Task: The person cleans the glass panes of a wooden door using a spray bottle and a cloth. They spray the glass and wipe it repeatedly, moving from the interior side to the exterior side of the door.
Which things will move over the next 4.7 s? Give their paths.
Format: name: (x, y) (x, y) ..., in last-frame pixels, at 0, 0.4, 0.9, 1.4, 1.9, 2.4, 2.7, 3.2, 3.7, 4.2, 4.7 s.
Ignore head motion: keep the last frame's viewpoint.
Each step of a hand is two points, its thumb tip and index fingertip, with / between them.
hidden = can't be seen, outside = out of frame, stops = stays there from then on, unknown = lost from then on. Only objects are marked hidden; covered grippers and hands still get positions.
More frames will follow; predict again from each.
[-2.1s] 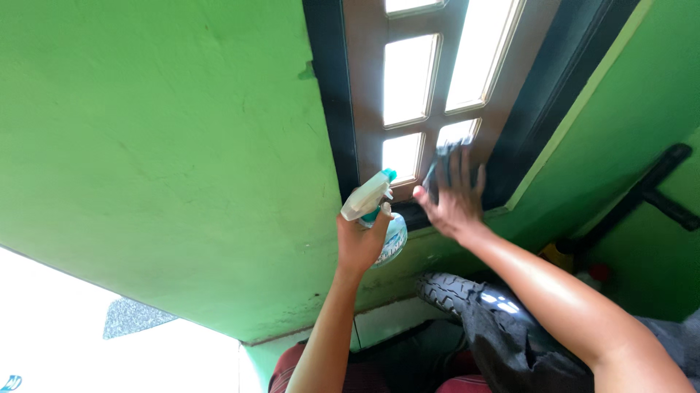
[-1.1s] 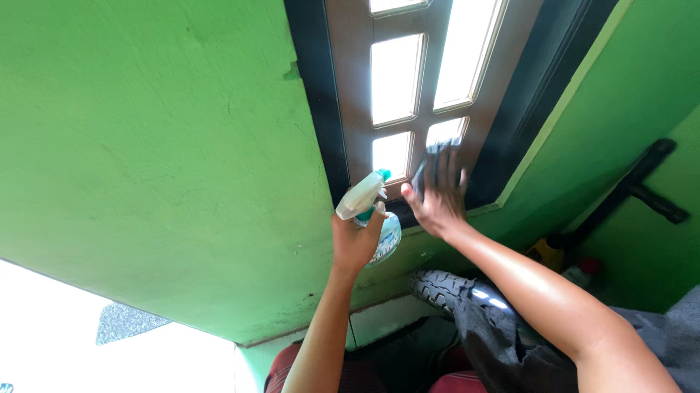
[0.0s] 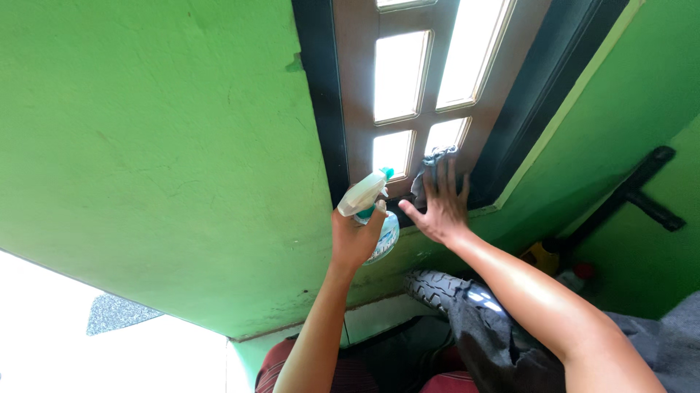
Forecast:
clear spray bottle with teal nozzle: (374, 219) (376, 217) (378, 217) (377, 216) (376, 217) (379, 215) (380, 214) (375, 203) (384, 199) (385, 197) (378, 197)
gray cloth: (433, 171) (437, 165) (444, 146) (444, 146) (436, 169) stops
left hand: (382, 202)/(381, 183) (384, 200)/(382, 183) (385, 200)/(383, 183) (385, 199)/(383, 180) (383, 201)/(381, 184) (385, 202)/(383, 183) (386, 201)/(382, 183) (386, 195)/(375, 177) (402, 194)/(390, 173) (400, 195)/(391, 172) (395, 191)/(384, 171)
right hand: (400, 205)/(427, 162) (401, 192)/(430, 151) (407, 179)/(437, 139) (403, 179)/(435, 134) (400, 202)/(429, 161) (395, 199)/(431, 159) (395, 197)/(431, 159) (395, 197)/(432, 160) (395, 196)/(431, 159) (394, 196)/(432, 156) (404, 199)/(428, 158)

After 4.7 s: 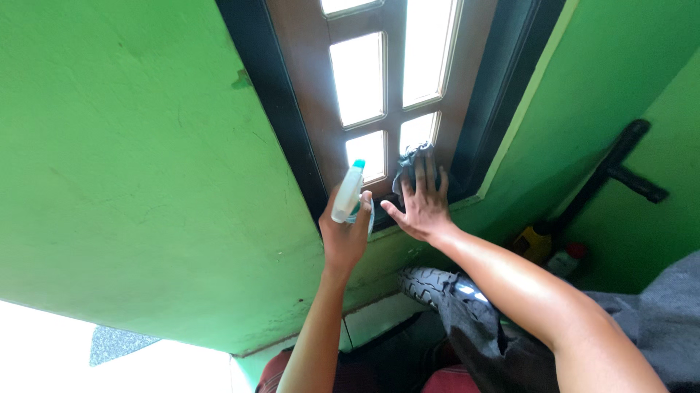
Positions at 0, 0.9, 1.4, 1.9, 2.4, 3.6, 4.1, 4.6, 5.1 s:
gray cloth: (411, 165) (414, 148) (414, 154) (412, 149) (412, 157) (410, 169) (409, 166) (414, 154) (413, 150)
right hand: (384, 202)/(404, 159) (389, 184)/(411, 146) (392, 189)/(412, 145) (390, 172)/(412, 136) (390, 185)/(412, 141) (384, 193)/(409, 166) (385, 191)/(409, 158) (379, 180)/(409, 145) (378, 174)/(412, 137)

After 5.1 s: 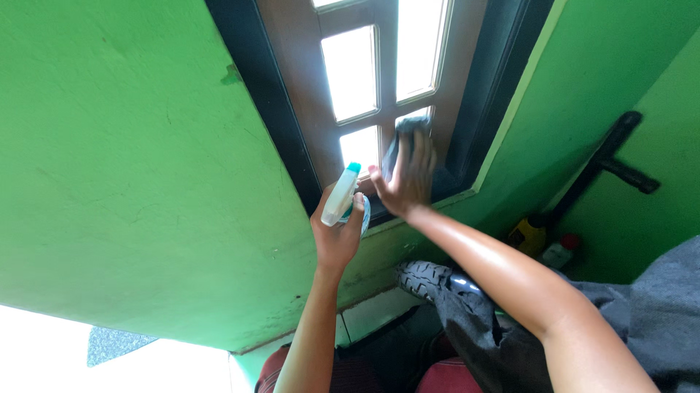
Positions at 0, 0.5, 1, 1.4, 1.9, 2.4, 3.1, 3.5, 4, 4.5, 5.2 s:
gray cloth: (406, 142) (406, 136) (407, 135) (410, 136) (406, 139) (406, 145) (405, 158) (404, 159) (408, 142) (405, 143) (401, 162)
right hand: (371, 167)/(405, 129) (370, 169)/(405, 122) (377, 166)/(406, 127) (386, 163)/(407, 132) (382, 169)/(405, 131) (378, 173)/(404, 136) (380, 185)/(402, 155) (379, 187)/(401, 153) (377, 167)/(409, 127) (378, 176)/(404, 139) (388, 182)/(402, 158)

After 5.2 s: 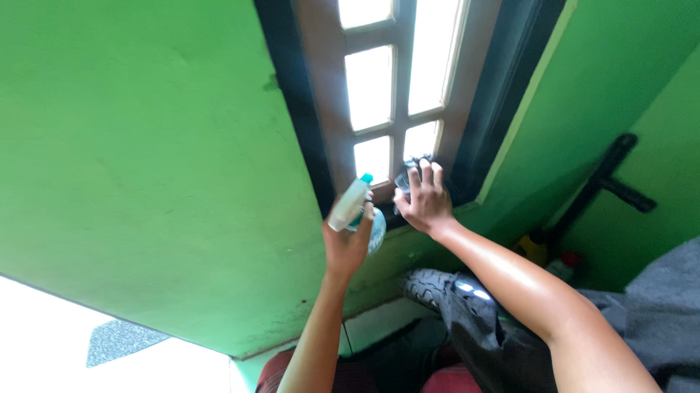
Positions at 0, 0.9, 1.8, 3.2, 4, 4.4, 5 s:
clear spray bottle with teal nozzle: (360, 217) (377, 210) (389, 124) hidden hidden hidden hidden
gray cloth: (412, 175) (413, 178) (442, 153) hidden hidden hidden outside
left hand: (371, 208)/(367, 194) (389, 204)/(387, 194) (404, 110)/(402, 99) unknown
right hand: (399, 193)/(413, 171) (418, 178)/(414, 167) (467, 132)/(450, 137) unknown

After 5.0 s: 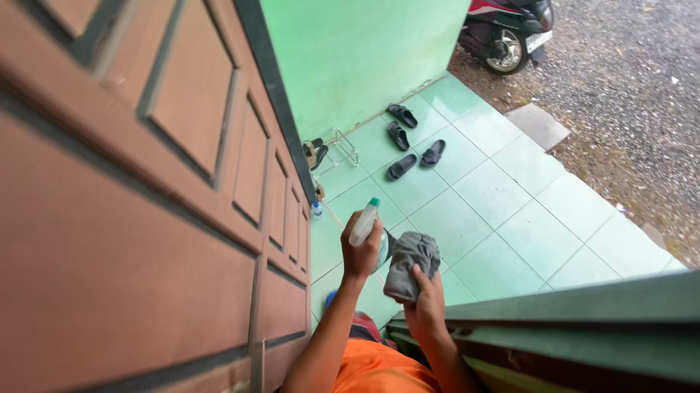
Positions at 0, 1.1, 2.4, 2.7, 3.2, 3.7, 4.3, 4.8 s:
clear spray bottle with teal nozzle: (372, 235) (490, 118) (696, 213) outside outside outside outside outside
gray cloth: (412, 265) (527, 176) outside outside outside outside outside outside
left hand: (377, 219)/(376, 216) (505, 115)/(506, 113) outside outside outside outside outside outside
right hand: (417, 268)/(418, 253) (547, 175)/(539, 171) outside outside outside outside outside outside

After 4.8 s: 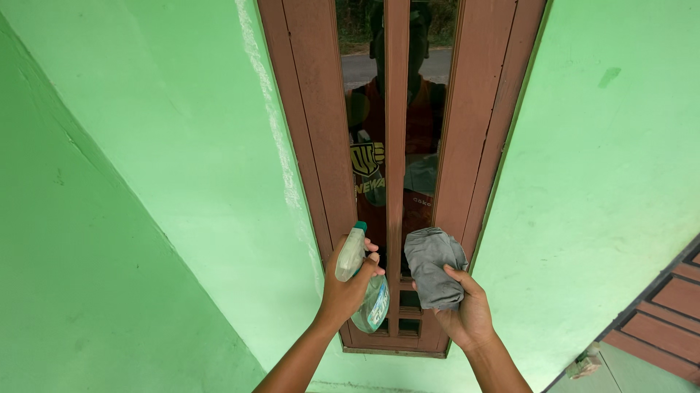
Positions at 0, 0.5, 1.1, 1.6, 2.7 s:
clear spray bottle with teal nozzle: (364, 286) (363, 285) (297, 137) outside outside
gray cloth: (435, 267) (441, 260) (449, 65) outside outside
left hand: (374, 253)/(371, 244) (382, 249)/(376, 236) (329, 65)/(333, 67) outside outside
right hand: (449, 264)/(430, 256) (458, 252)/(436, 240) (453, 56)/(449, 34) outside outside

